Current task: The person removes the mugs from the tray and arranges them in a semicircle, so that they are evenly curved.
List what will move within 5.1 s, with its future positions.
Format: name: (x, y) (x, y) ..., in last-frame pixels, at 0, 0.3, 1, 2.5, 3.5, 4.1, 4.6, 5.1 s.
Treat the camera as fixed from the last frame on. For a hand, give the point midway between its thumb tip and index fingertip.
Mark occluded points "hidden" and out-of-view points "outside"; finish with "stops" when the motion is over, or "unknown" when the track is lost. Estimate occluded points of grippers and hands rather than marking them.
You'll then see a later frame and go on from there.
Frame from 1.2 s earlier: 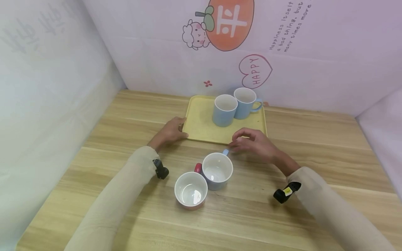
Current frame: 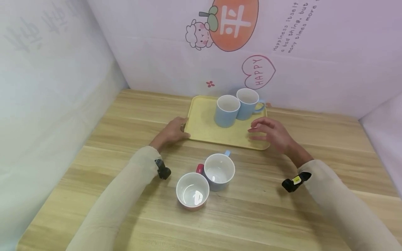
right hand: (258, 125) (263, 118) (272, 109) (270, 100) (263, 101) (264, 102) stops

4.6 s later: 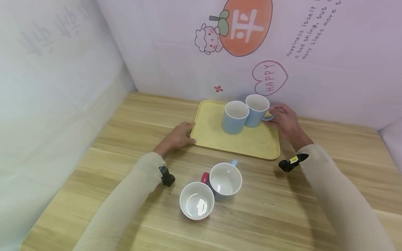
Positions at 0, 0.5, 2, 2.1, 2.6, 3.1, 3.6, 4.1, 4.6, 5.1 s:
light blue mug: (256, 110) (257, 111) (268, 116) (270, 117) (272, 126) (272, 137) (273, 147) (270, 161) (268, 171) (265, 182)
right hand: (274, 109) (275, 111) (292, 117) (293, 118) (298, 126) (298, 136) (301, 147) (298, 160) (294, 167) (288, 173)

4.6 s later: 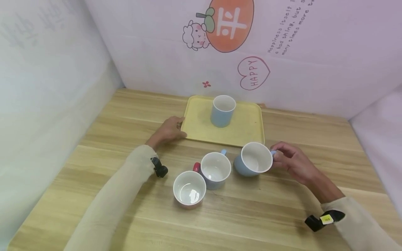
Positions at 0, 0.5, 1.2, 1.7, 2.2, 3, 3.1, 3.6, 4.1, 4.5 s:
light blue mug: (253, 159) (251, 169) (247, 177) (244, 176) stops
right hand: (277, 154) (272, 160) (264, 165) (261, 163) (259, 160) (258, 161) (258, 160) (259, 141) (259, 116) (255, 106)

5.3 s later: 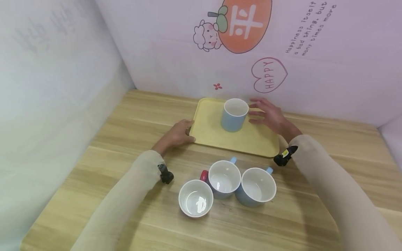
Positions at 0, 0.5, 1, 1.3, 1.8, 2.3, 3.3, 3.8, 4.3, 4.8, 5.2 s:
tall light blue mug: (234, 115) (234, 115) (234, 115) (234, 115) (235, 115) (235, 117) (236, 120) (240, 118) (256, 117) (276, 122) (290, 131)
right hand: (257, 102) (249, 101) (244, 98) (242, 99) (242, 101) (246, 103) (254, 111) (260, 110) (279, 110) (302, 115) (318, 124)

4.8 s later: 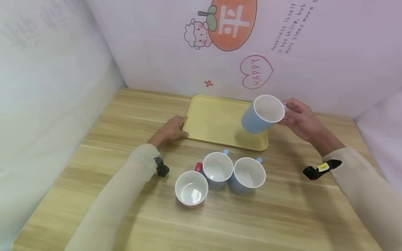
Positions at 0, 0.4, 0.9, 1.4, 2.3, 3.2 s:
tall light blue mug: (263, 114) (275, 122) (287, 138) (292, 154) (290, 188) (273, 200)
right hand: (286, 108) (300, 116) (312, 130) (320, 147) (316, 178) (296, 189)

